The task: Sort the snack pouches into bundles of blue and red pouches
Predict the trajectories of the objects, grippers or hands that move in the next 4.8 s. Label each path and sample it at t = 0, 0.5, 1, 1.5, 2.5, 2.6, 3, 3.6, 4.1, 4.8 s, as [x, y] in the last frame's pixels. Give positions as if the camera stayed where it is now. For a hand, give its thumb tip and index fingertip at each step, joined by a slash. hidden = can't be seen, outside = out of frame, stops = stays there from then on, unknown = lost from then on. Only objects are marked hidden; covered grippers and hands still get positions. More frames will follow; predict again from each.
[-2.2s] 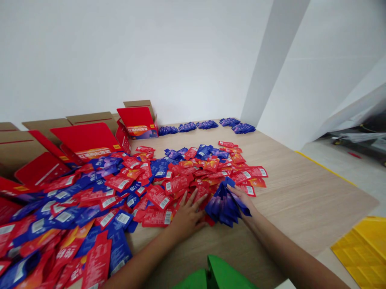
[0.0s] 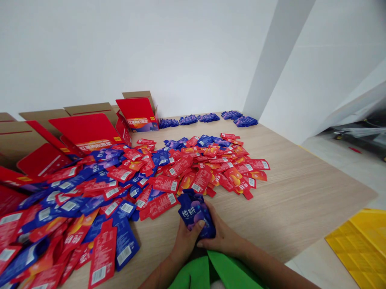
bundle of blue snack pouches: [197, 215] [194, 210] [193, 220] [206, 221] [202, 220] [202, 220] [201, 218] [199, 214] [199, 210] [202, 209]
left hand: [200, 218]/[192, 205] [195, 231]/[186, 197] [187, 233]/[181, 200] [199, 239]/[199, 211] [196, 230]/[199, 211] [194, 228]/[196, 209] [193, 226]/[196, 206] [192, 227]/[192, 202] [191, 223]/[191, 200] [194, 220]/[202, 197]
right hand: [199, 245]/[201, 197] [205, 226]/[198, 197] [207, 234]/[193, 200] [224, 200]/[217, 192] [214, 225]/[209, 195] [205, 245]/[204, 196] [210, 241]/[203, 199] [207, 227]/[204, 194] [205, 220]/[205, 190] [208, 221]/[202, 193]

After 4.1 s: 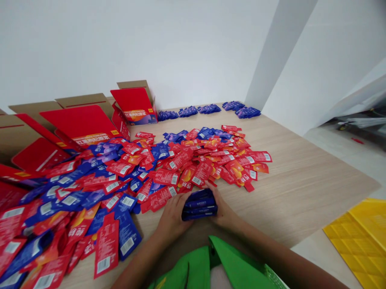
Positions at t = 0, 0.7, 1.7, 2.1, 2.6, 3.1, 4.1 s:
bundle of blue snack pouches: [200, 205] [203, 203] [202, 198] [196, 199] [197, 210] [199, 204] [195, 223]
left hand: [192, 217]/[192, 195] [195, 214]/[203, 192] [186, 210]/[194, 186] [187, 206]/[195, 186] [189, 218]/[195, 196] [192, 212]/[196, 191] [188, 234]/[194, 208]
right hand: [205, 214]/[206, 184] [209, 215]/[202, 188] [206, 209]/[206, 184] [200, 208]/[190, 182] [204, 218]/[194, 191] [205, 220]/[195, 186] [206, 234]/[195, 206]

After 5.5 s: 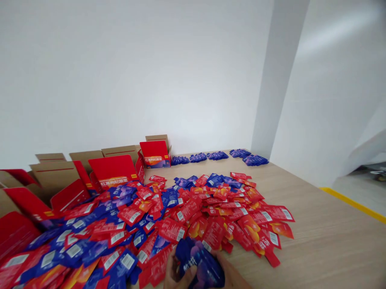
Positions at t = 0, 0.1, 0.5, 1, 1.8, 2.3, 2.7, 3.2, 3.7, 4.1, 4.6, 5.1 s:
bundle of blue snack pouches: [200, 263] [199, 256] [189, 231] [191, 239] [200, 275] [185, 261] [181, 264] [187, 272] [187, 272] [194, 286] outside [196, 288]
left hand: [190, 262]/[182, 247] [189, 250]/[183, 242] [192, 229]/[189, 220] [191, 226]/[190, 217] outside/[190, 261] [202, 279]/[172, 243] [184, 249]/[182, 240] [188, 247]/[192, 250] [191, 264]/[190, 250] outside/[186, 253] outside/[188, 265] outside/[189, 261]
right hand: outside/[203, 257] [200, 287]/[200, 252] [189, 256]/[198, 231] [194, 229]/[188, 222] outside/[202, 257] [188, 285]/[188, 256] outside/[184, 252] [188, 258]/[187, 243] [193, 269]/[192, 239] outside/[193, 262] outside/[192, 275] outside/[194, 263]

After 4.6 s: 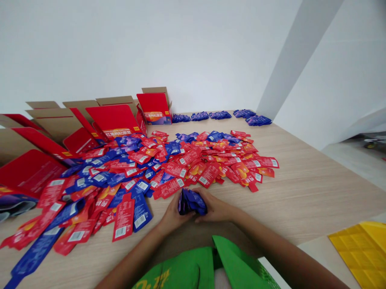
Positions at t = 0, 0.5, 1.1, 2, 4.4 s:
bundle of blue snack pouches: [192, 202] [194, 199] [192, 192] [204, 191] [182, 122]
left hand: [194, 212]/[187, 189] [195, 209]/[189, 187] [195, 190]/[196, 188] [197, 180]/[206, 183] [180, 121]/[181, 122]
right hand: [198, 223]/[190, 193] [195, 215]/[192, 187] [190, 197]/[189, 186] [205, 183]/[199, 180] unknown

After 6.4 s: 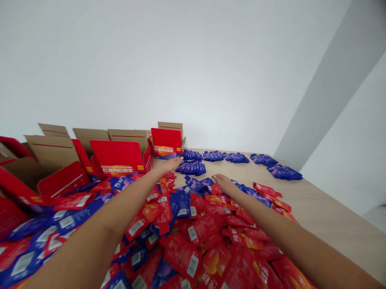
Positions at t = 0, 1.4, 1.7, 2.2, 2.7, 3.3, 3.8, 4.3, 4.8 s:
heap of mostly red snack pouches: [220, 237] [228, 234] [224, 233] [255, 257] [281, 270] [300, 283] stops
blue snack pouch: hidden hidden hidden [193, 201] [194, 202] [206, 241] outside [197, 276] [195, 274]
blue snack pouch: hidden hidden hidden hidden hidden [213, 234] [213, 234] [207, 228] [208, 230]
left hand: [182, 156]/[182, 159] [204, 181]/[201, 177] [213, 193]/[206, 184] [249, 224]/[235, 205] [203, 226]/[200, 208] unknown
right hand: [212, 176]/[208, 180] [230, 191]/[230, 187] [226, 196]/[227, 188] [256, 217]/[250, 204] outside outside/[253, 271] [233, 259]/[234, 276] [211, 231]/[207, 223] [215, 231]/[209, 224]

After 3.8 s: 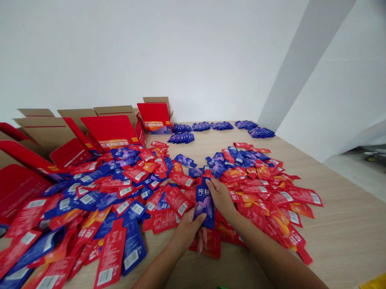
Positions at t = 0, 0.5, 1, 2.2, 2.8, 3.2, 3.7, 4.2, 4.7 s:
blue snack pouch: [204, 205] [186, 194] [186, 196] hidden hidden hidden hidden hidden hidden
blue snack pouch: [195, 172] [193, 172] [195, 175] [182, 194] [180, 193] [179, 192] [179, 192] hidden hidden
blue snack pouch: [185, 161] [185, 161] [185, 161] [185, 161] [185, 161] [181, 160] [191, 159] [185, 200] [177, 194]
left hand: [209, 215]/[208, 220] [199, 208]/[199, 205] [183, 191]/[193, 199] [186, 197]/[186, 190] [186, 196]/[185, 190] [186, 205]/[186, 190] [184, 210]/[187, 198] [185, 196]/[194, 200] [183, 197]/[182, 193]
right hand: [207, 180]/[208, 189] [196, 172]/[193, 169] [200, 175]/[196, 172] [196, 192]/[188, 185] [195, 199]/[182, 188] [185, 165]/[187, 156] [197, 163]/[193, 162] [197, 193]/[183, 193] [187, 206]/[182, 189]

